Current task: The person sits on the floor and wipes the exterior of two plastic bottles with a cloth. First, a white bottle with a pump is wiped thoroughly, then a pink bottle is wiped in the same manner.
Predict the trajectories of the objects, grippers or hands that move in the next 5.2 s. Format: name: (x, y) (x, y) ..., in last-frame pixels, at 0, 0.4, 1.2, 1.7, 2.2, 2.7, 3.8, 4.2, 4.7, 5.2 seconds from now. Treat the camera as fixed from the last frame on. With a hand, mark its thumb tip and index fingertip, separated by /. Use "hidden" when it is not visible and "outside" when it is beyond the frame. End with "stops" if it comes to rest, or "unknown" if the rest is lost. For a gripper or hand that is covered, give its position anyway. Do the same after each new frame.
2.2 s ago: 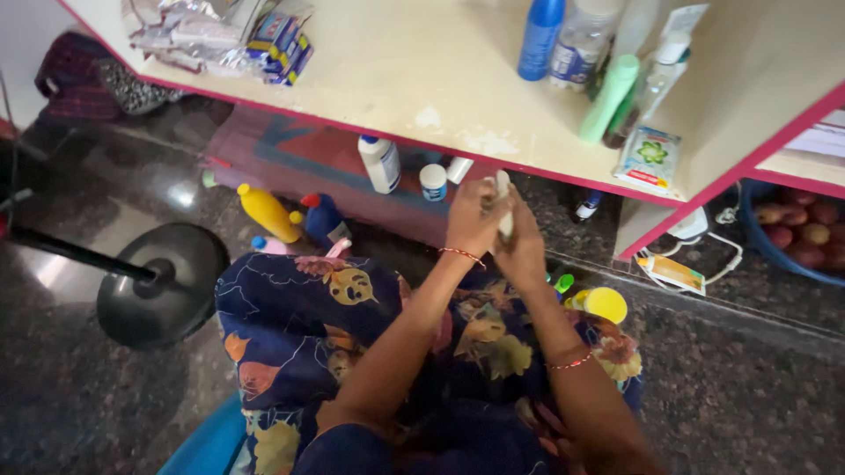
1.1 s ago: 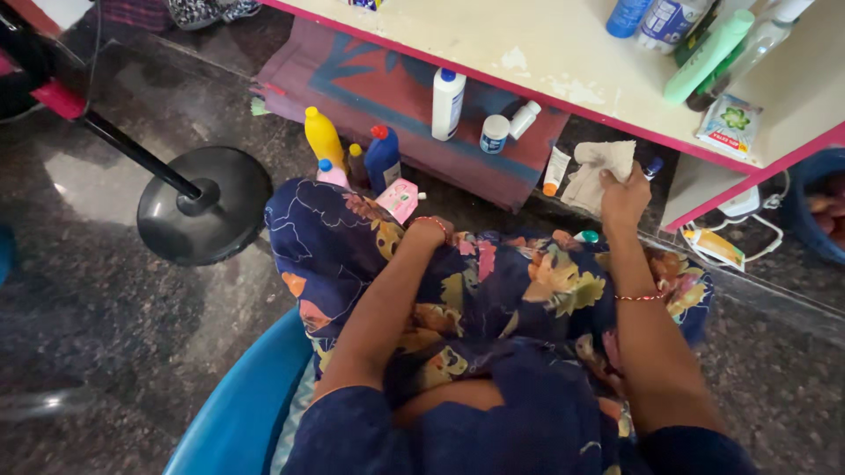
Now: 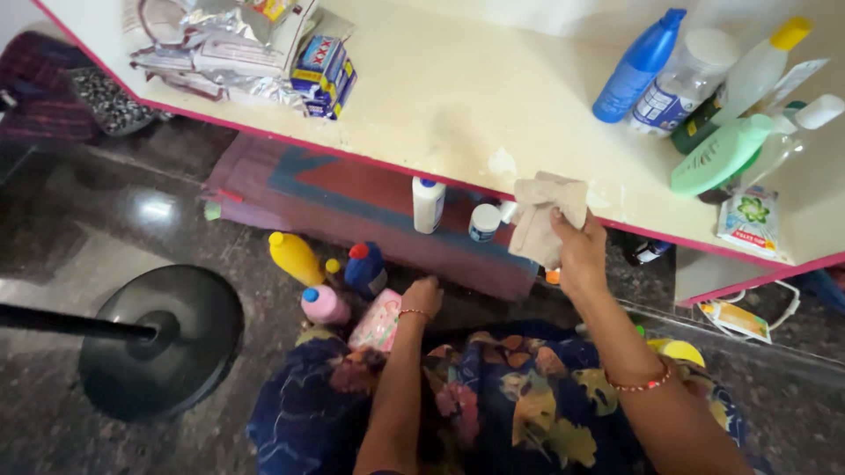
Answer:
beige cleaning cloth: (545, 216) (543, 206) (462, 201) (466, 217) (460, 217) (475, 205) (486, 213) (441, 236) (462, 217) (466, 214)
white shampoo bottle with blue pump: (428, 205) (414, 193) (441, 231) (460, 286) (433, 283) (456, 271) (442, 269) (439, 285) (423, 256) (464, 288)
left hand: (441, 289)/(434, 285) (429, 202)/(389, 182) (403, 194)/(407, 193) (427, 235)/(424, 225) (385, 223)/(388, 210) (480, 252)/(400, 207) (388, 206)/(408, 197) (417, 230)/(398, 202) (366, 210)/(390, 212) (439, 237)/(418, 217)
right hand: (555, 211)/(555, 196) (556, 200)/(553, 185) (469, 227)/(472, 183) (442, 246)/(448, 198) (446, 252)/(439, 222) (468, 218)/(460, 206) (455, 233)/(442, 228) (437, 272)/(451, 219) (455, 253)/(446, 235) (449, 251)/(466, 184)

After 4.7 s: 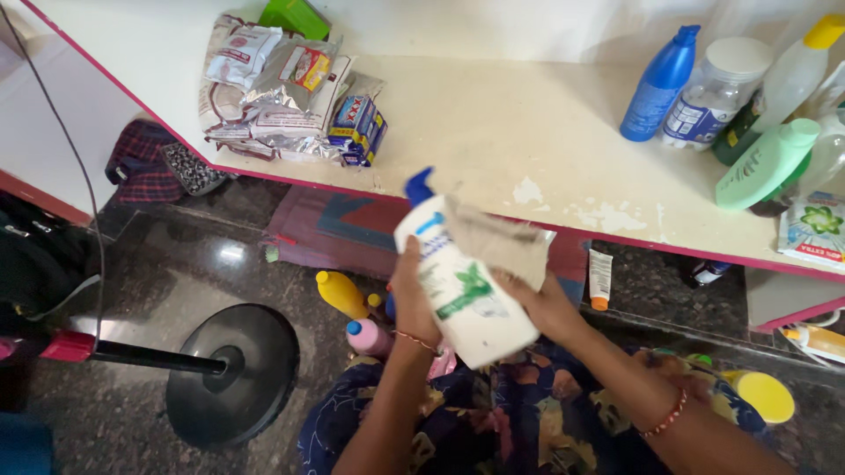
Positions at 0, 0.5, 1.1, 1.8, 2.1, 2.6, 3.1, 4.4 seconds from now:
beige cleaning cloth: (504, 244) (506, 241) (532, 245) (453, 337) (522, 245) (474, 308) (510, 263) (576, 235)
white shampoo bottle with blue pump: (462, 281) (503, 312) (488, 292) (442, 265) (504, 320) (439, 281) (492, 313) (512, 308)
left hand: (412, 241)/(435, 242) (480, 264)/(461, 246) (424, 245)/(446, 239) (421, 259)/(457, 254) (474, 280)/(506, 276) (396, 262)/(434, 247) (515, 307)/(476, 251) (489, 288)/(490, 252)
right hand: (498, 279)/(491, 262) (490, 277)/(504, 213) (521, 256)/(497, 255) (452, 378)/(451, 314) (511, 267)/(526, 221) (474, 336)/(469, 285) (498, 300)/(503, 252) (561, 248)/(525, 237)

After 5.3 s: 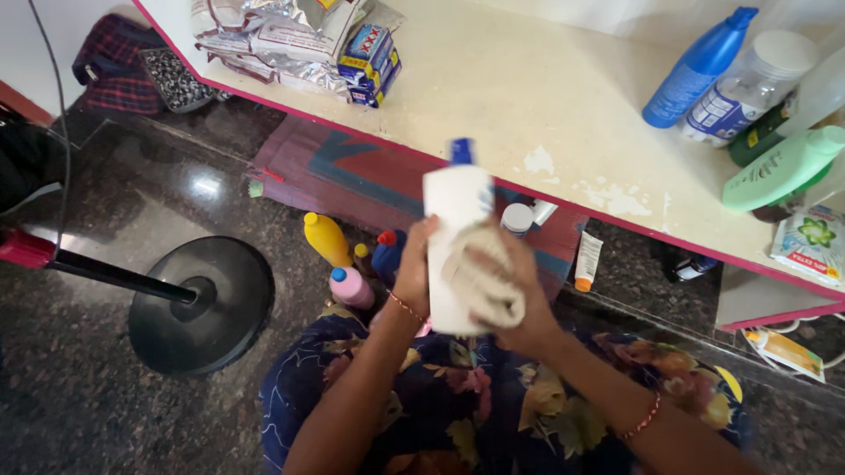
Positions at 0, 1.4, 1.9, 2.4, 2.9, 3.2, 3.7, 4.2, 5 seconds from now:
beige cleaning cloth: (483, 274) (531, 229) (577, 222) (566, 230) (535, 224) (525, 228) (569, 208) (558, 237) (576, 246)
white shampoo bottle with blue pump: (457, 244) (474, 241) (506, 270) (500, 288) (500, 260) (488, 253) (503, 254) (486, 255) (500, 235)
left hand: (427, 218)/(466, 217) (443, 209)/(458, 203) (481, 233)/(492, 220) (462, 213)/(492, 225) (501, 232)/(462, 204) (488, 228)/(453, 194) (469, 222)/(505, 227) (474, 224)/(468, 201) (514, 266)/(470, 170)
right hand: (464, 309)/(470, 249) (512, 255)/(508, 234) (538, 238)/(530, 218) (539, 253)/(538, 218) (518, 253)/(524, 210) (508, 257)/(518, 203) (533, 238)/(538, 203) (525, 259)/(523, 234) (559, 257)/(535, 230)

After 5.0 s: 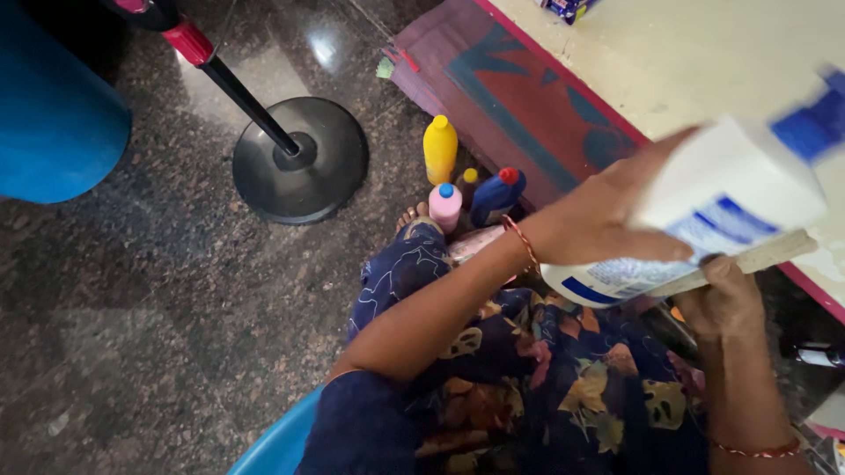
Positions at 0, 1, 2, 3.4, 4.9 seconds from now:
beige cleaning cloth: (746, 261) (760, 213) (702, 254) (653, 240) outside
white shampoo bottle with blue pump: (693, 211) (640, 226) (618, 224) (661, 155) (686, 277)
left hand: (699, 253)/(692, 120) (704, 189)/(685, 138) (636, 143)/(637, 143) (652, 147)/(643, 135) (724, 253)/(718, 183)
right hand: (718, 264)/(697, 223) (676, 215)/(762, 174) (636, 266)/(662, 226) (598, 271)/(660, 223) (795, 239)/(781, 217)

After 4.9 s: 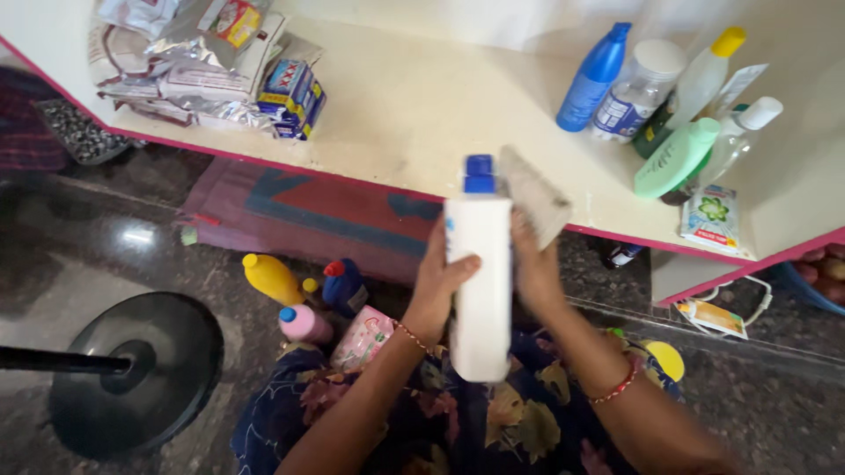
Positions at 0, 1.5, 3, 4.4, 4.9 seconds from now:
beige cleaning cloth: (533, 195) (504, 246) (437, 290) (436, 269) (430, 334)
white shampoo bottle with blue pump: (478, 282) (476, 295) (416, 253) (450, 302) (411, 254)
left hand: (476, 258)/(451, 211) (467, 260)/(471, 243) (404, 232)/(393, 216) (426, 248)/(458, 245) (370, 223)/(412, 213)
right hand: (514, 220)/(506, 208) (488, 269)/(512, 220) (440, 336)/(420, 281) (439, 300)/(429, 255) (419, 382)/(410, 336)

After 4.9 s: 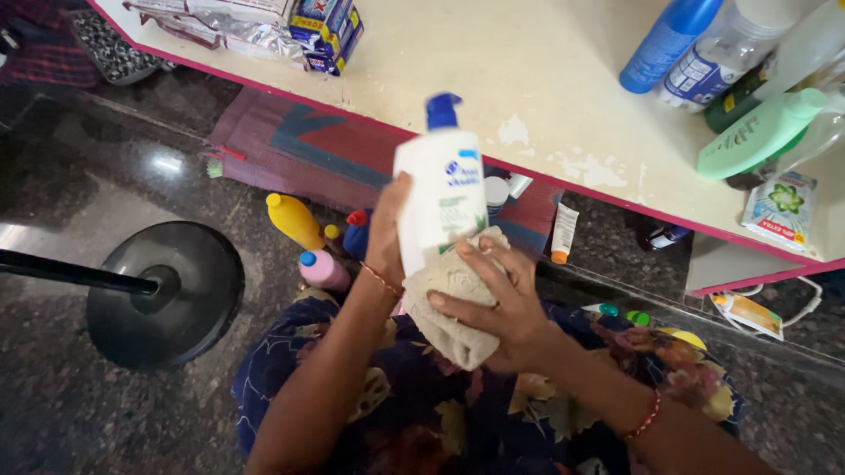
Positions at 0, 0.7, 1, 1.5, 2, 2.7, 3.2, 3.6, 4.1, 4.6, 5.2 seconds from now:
beige cleaning cloth: (456, 300) (570, 191) (538, 204) (568, 204) (487, 250) (562, 213) (577, 205) (543, 225) (546, 209) (491, 243) (455, 268)
white shampoo bottle with blue pump: (442, 211) (499, 257) (477, 238) (490, 265) (459, 221) (481, 235) (499, 272) (473, 260) (482, 222) (458, 222) (429, 199)
left hand: (402, 173)/(449, 166) (472, 196)/(480, 181) (462, 193)/(449, 175) (466, 206)/(484, 218) (439, 188)/(423, 162) (498, 235)/(467, 162) (472, 208)/(517, 219) (437, 203)/(490, 211) (444, 179)/(434, 157) (446, 191)/(421, 151) (401, 166)/(379, 143)
right hand: (439, 346)/(435, 300) (526, 218)/(531, 191) (510, 230)/(521, 204) (532, 226)/(532, 201) (472, 276)/(498, 209) (555, 227)/(575, 194) (576, 196)/(544, 186) (533, 226)/(507, 221) (532, 225)/(498, 228) (461, 295)/(474, 229) (440, 321)/(418, 287)

